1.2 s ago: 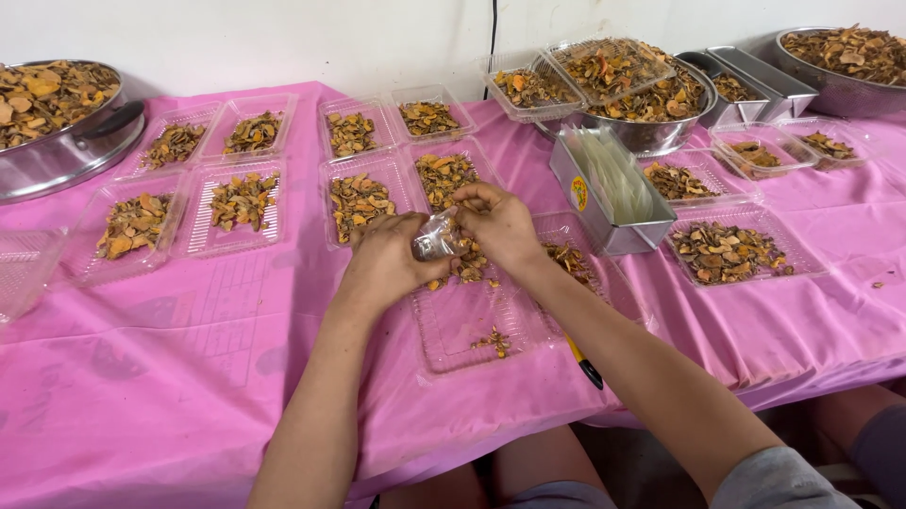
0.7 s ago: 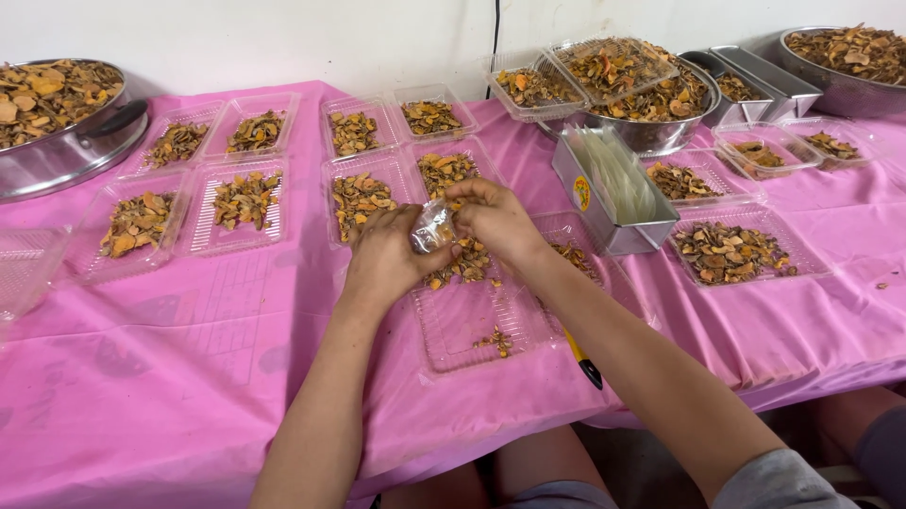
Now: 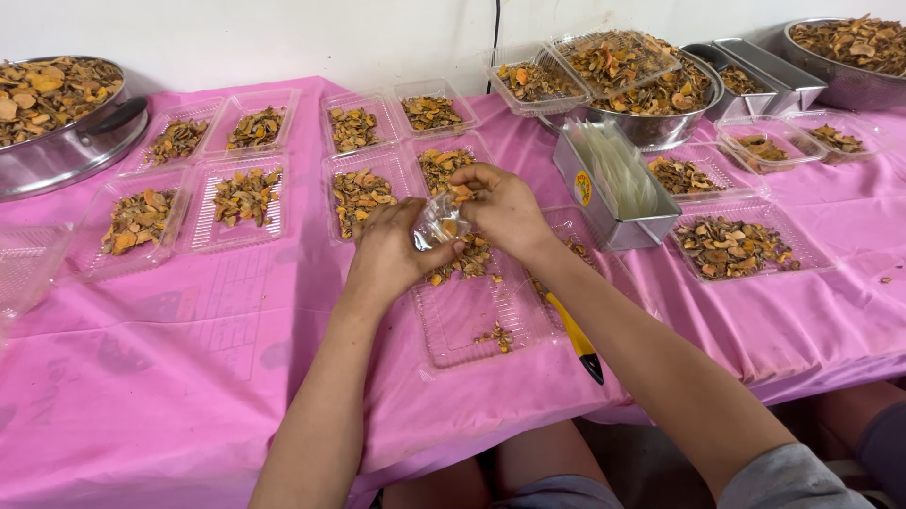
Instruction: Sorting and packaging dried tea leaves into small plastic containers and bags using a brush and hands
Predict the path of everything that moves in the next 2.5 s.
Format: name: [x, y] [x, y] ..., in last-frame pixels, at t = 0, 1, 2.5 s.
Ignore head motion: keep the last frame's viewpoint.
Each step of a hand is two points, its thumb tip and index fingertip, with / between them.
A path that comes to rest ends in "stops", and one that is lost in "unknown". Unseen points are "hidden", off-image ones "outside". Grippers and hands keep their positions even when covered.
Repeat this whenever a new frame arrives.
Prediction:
small clear plastic bag: [440, 223] [369, 175] [344, 176]
left hand: [462, 247]/[426, 202] [396, 188]/[377, 173] [380, 185]/[324, 157]
right hand: [464, 215]/[448, 182] [459, 216]/[470, 206] [396, 240]/[405, 235]

